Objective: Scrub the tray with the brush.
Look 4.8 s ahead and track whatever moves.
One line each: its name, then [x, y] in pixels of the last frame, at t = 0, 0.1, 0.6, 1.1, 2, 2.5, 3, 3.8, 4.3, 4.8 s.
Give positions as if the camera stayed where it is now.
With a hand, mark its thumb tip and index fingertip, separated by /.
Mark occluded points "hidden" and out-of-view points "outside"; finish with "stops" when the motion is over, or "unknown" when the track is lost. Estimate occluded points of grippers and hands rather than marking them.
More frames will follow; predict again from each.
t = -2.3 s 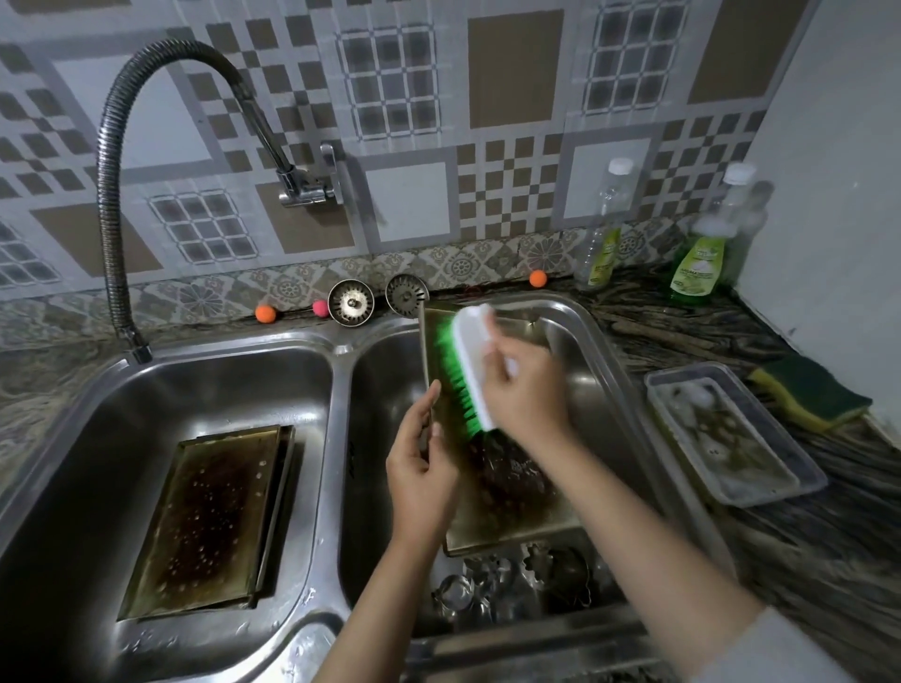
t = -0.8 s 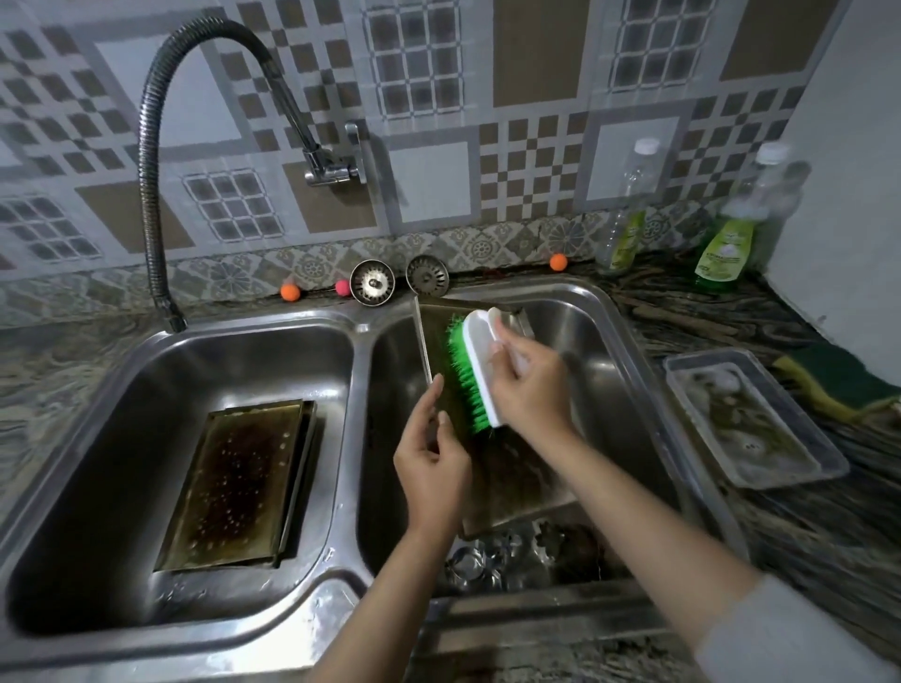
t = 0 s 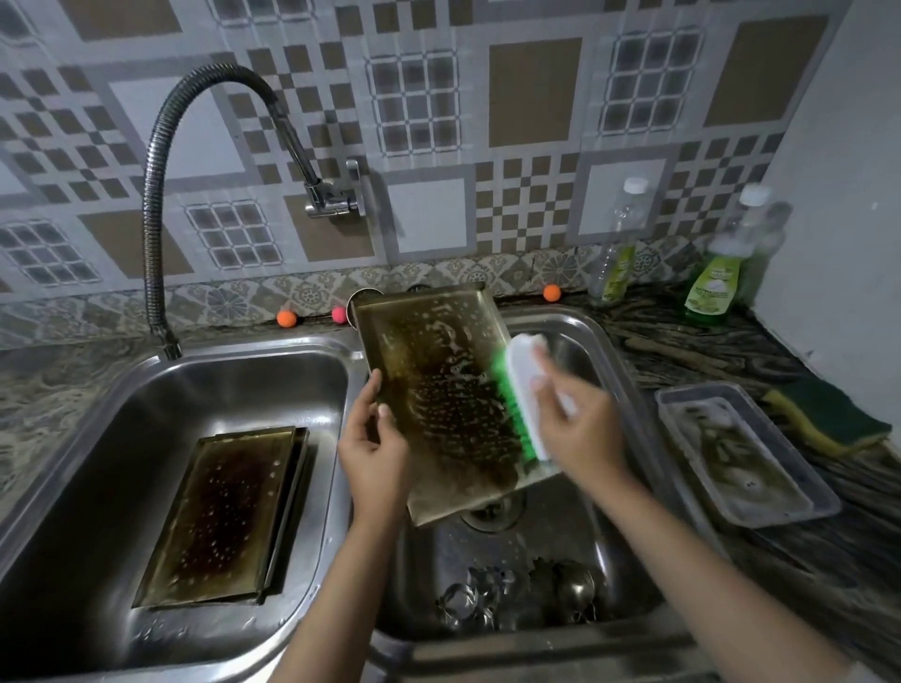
stained rectangular metal baking tray: [446, 401] [443, 402] [484, 406] [484, 460] [486, 477] [499, 495] [506, 503] [485, 484] [454, 418] [439, 423]
white scrub brush with green bristles: [527, 397] [559, 368] [569, 367] [532, 388] [505, 402] [508, 435] [534, 411] [501, 407] [466, 490] [536, 460]
left hand: [385, 408]/[381, 372] [372, 407]/[370, 372] [398, 419]/[399, 383] [502, 359]/[498, 329] [460, 371]/[437, 349] [434, 394]/[430, 364] [437, 404]/[443, 366] [409, 392]/[410, 351] [380, 371]/[378, 331] [361, 358]/[359, 320]
right hand: [536, 380]/[542, 342] [569, 361]/[570, 323] [553, 412]/[549, 361] [516, 442]/[509, 394] [491, 464]/[482, 424] [505, 424]/[515, 370] [524, 396]/[549, 353] [497, 393]/[522, 352] [472, 479]/[492, 425] [528, 449]/[559, 404]

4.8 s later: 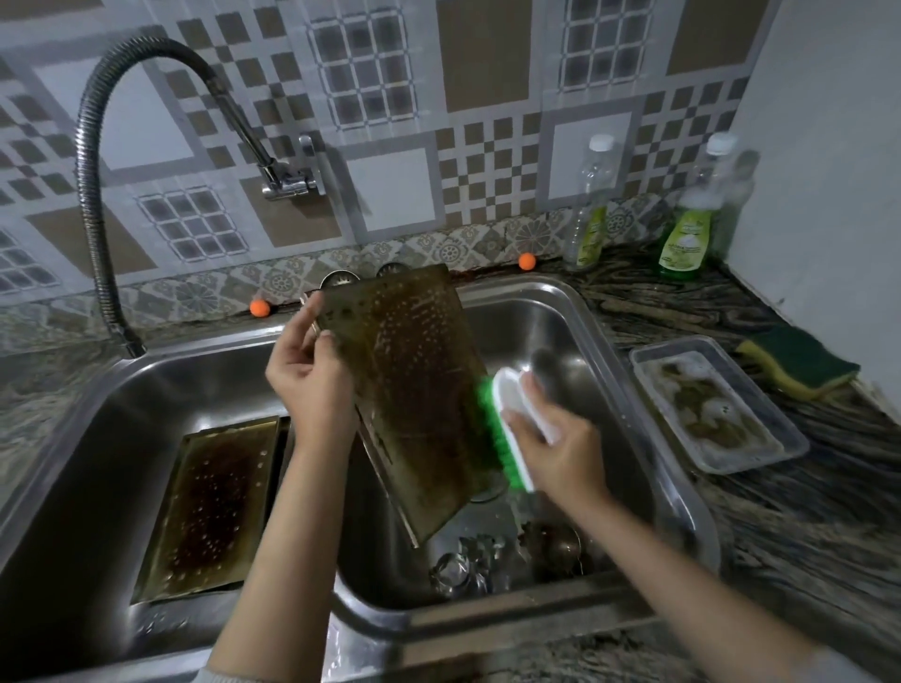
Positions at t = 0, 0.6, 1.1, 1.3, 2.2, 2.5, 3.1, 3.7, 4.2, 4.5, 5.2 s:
stained rectangular metal baking tray: [411, 399] [467, 444] [455, 428] [450, 418] [487, 452] [494, 452] [489, 438] [489, 440] [456, 403] [397, 383] [294, 440]
white scrub brush with green bristles: [511, 427] [456, 382] [458, 442] [588, 404] [698, 392] [692, 389] [686, 395] [686, 395] [701, 395] stops
left hand: [325, 340]/[320, 301] [396, 349]/[400, 305] [381, 353]/[379, 312] [347, 359]/[339, 324] [389, 396]/[381, 361] [392, 400]/[382, 364] [414, 379]/[404, 346] [412, 382]/[403, 346] [405, 356]/[393, 320] [350, 340]/[330, 301] [236, 479]/[229, 451]
right hand: [502, 417]/[530, 370] [456, 370]/[486, 323] [462, 433]/[487, 375] [585, 387]/[612, 338] [680, 368]/[694, 332] [672, 368]/[686, 334] [671, 375]/[681, 342] [669, 384]/[689, 346] [454, 497]/[456, 438] [428, 456]/[418, 432] [345, 414]/[354, 397]

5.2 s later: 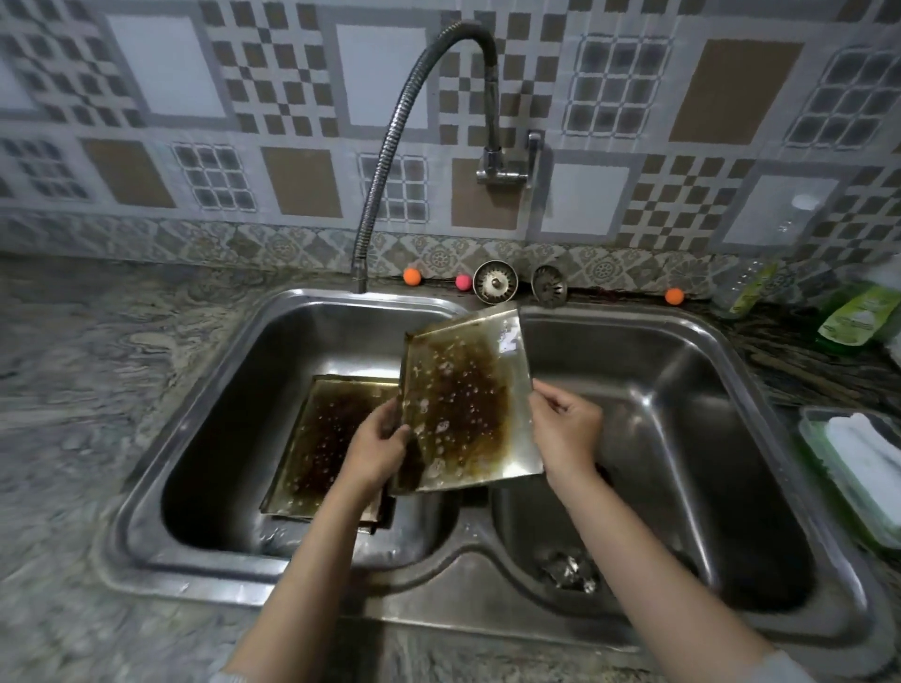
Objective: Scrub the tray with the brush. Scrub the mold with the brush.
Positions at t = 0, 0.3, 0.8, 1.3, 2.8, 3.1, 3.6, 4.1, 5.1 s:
stained rectangular metal baking tray: [465, 404] [367, 415] [345, 441] stops
white scrub brush with green bristles: [866, 468] [866, 468] [866, 468] [866, 468] [845, 461] [876, 441] [880, 439] [878, 453] [771, 446]
small lobed metal cookie mold: hidden hidden hidden hidden [668, 505] [709, 461] [751, 451] [780, 425] [813, 438]
left hand: [413, 425]/[400, 398] [321, 445]/[315, 417] [324, 452]/[294, 430] [469, 408]/[454, 387] [632, 508]/[619, 507] [660, 480]/[665, 467] [704, 478]/[714, 426] [724, 442]/[718, 392] [736, 411]/[759, 413]
right hand: [529, 393]/[535, 380] [421, 411]/[418, 404] [371, 455]/[392, 444] [539, 394]/[540, 387] [889, 452]/[887, 443] outside outside outside [825, 418]/[833, 394]

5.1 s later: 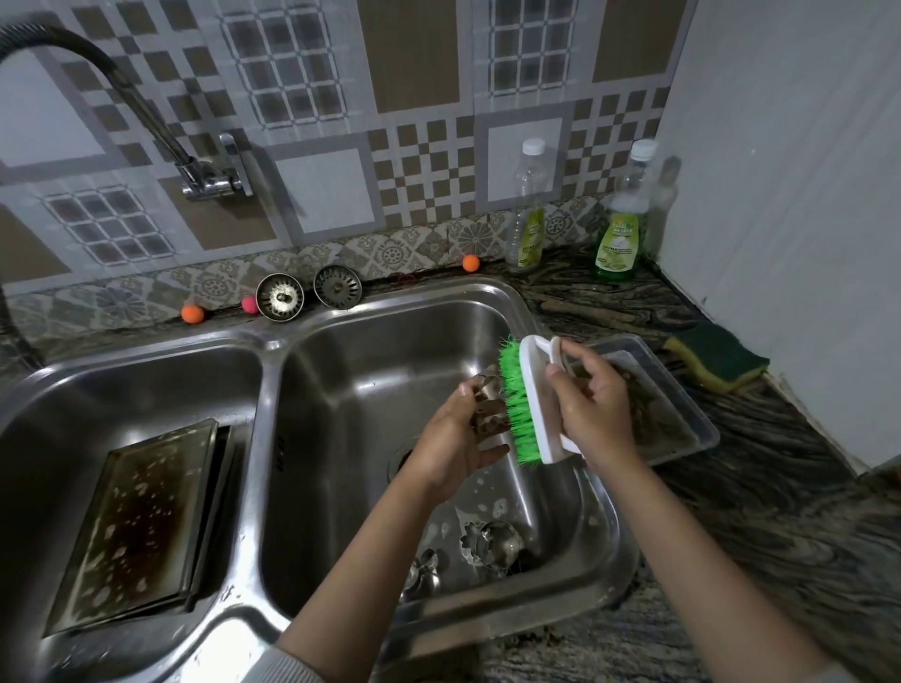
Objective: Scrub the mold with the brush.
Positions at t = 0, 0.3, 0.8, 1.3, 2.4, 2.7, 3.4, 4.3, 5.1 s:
white scrub brush with green bristles: [531, 400] [533, 399] [526, 391] [511, 401] [510, 365] [494, 395] [481, 395] [471, 399] [488, 404]
small lobed metal cookie mold: [487, 404] [495, 407] [492, 390] [475, 378] [466, 379] [447, 367] [435, 354] [429, 364] [434, 389]
left hand: [474, 381]/[503, 374] [497, 393]/[500, 353] [503, 387]/[493, 342] [490, 384]/[484, 355] [495, 383]/[485, 353] [456, 369]/[455, 349] [440, 348]/[439, 334] [429, 359]/[436, 346] [453, 383]/[451, 351]
right hand: [548, 366]/[551, 339] [550, 365]/[554, 338] [545, 358]/[550, 331] [536, 366]/[536, 337] [525, 330]/[529, 302] [507, 358]/[508, 326] [496, 361]/[496, 318] [488, 363]/[487, 322] [509, 366]/[510, 329]

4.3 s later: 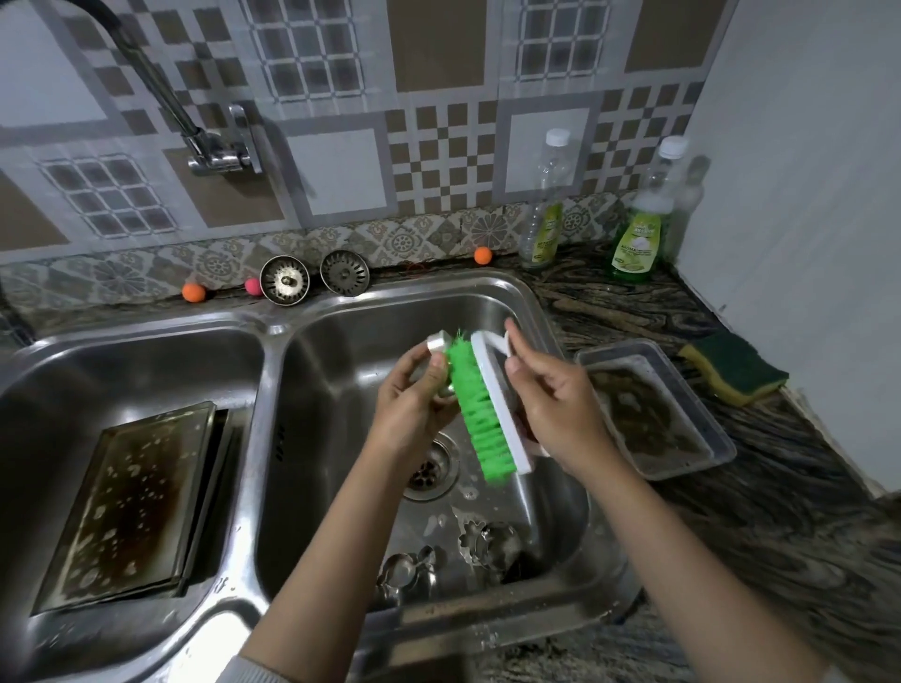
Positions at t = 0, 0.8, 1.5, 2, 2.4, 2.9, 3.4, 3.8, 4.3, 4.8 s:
white scrub brush with green bristles: [489, 404] [504, 408] [511, 403] [506, 388] [499, 388] [494, 405] [488, 410] [500, 409] [483, 396] [495, 385]
small lobed metal cookie mold: [441, 360] [444, 387] [463, 390] [468, 381] [464, 386] [469, 398] [466, 411] [457, 390] [449, 381] [460, 370]
left hand: [441, 355]/[448, 342] [464, 382]/[464, 348] [465, 406]/[469, 346] [480, 394]/[475, 349] [471, 387]/[473, 346] [475, 403]/[469, 358] [473, 408]/[475, 373] [463, 407]/[454, 360] [455, 394]/[452, 349] [471, 380]/[462, 339]
right hand: [503, 364]/[505, 321] [524, 368]/[528, 329] [531, 364]/[538, 328] [526, 350]/[528, 312] [508, 349]/[512, 301] [513, 361]/[513, 326] [517, 369]/[521, 339] [523, 365]/[528, 337] [502, 351]/[505, 312] [508, 343]/[513, 308]

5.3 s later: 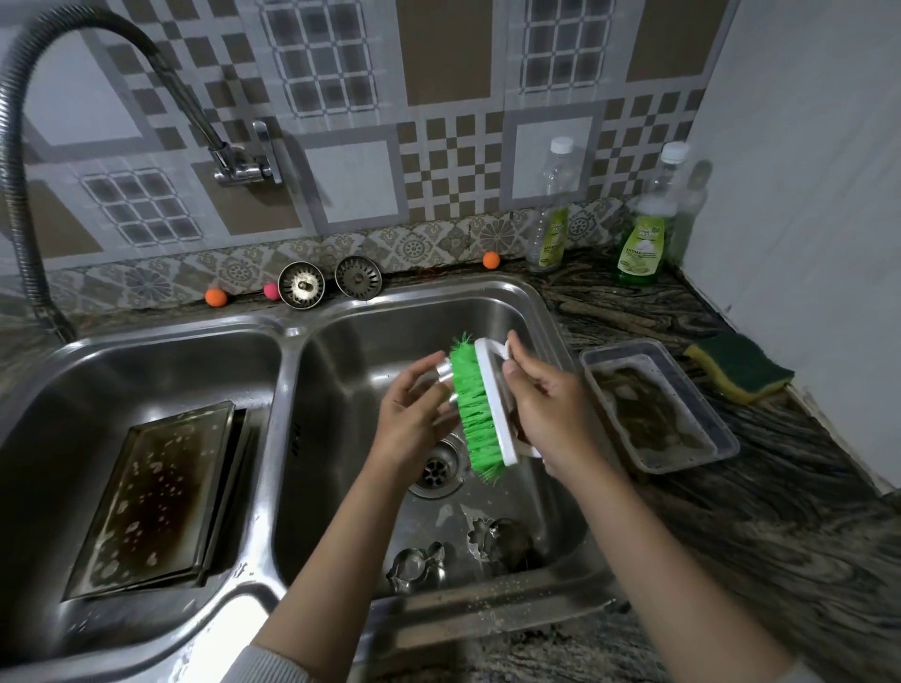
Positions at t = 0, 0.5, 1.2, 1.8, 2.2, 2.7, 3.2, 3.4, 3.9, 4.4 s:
white scrub brush with green bristles: [484, 407] [466, 434] [359, 455] [366, 462] [468, 419] [654, 403] [661, 393] [660, 373] [523, 394] [494, 402]
small lobed metal cookie mold: [446, 380] [419, 400] [196, 490] [230, 552] [224, 566] stops
small rounded metal cookie mold: [415, 566] [415, 566] [415, 566] [415, 566] [415, 566] [422, 560] [433, 473] [446, 454] [473, 412] [458, 392]
left hand: [448, 386]/[449, 360] [429, 398]/[424, 374] [219, 498]/[212, 465] [239, 558]/[257, 518] [336, 446]/[331, 432] [423, 572]/[425, 537] [442, 496]/[431, 468] [453, 463]/[447, 454] [466, 399]/[470, 367] [459, 386]/[449, 347]
right hand: [505, 362]/[507, 331] [481, 390]/[484, 353] [361, 415]/[365, 383] [368, 426]/[378, 395] [468, 379]/[476, 347] [637, 367]/[635, 339] [655, 357]/[652, 322] [654, 333]/[650, 295] [532, 352]/[534, 311] [500, 358]/[499, 323]

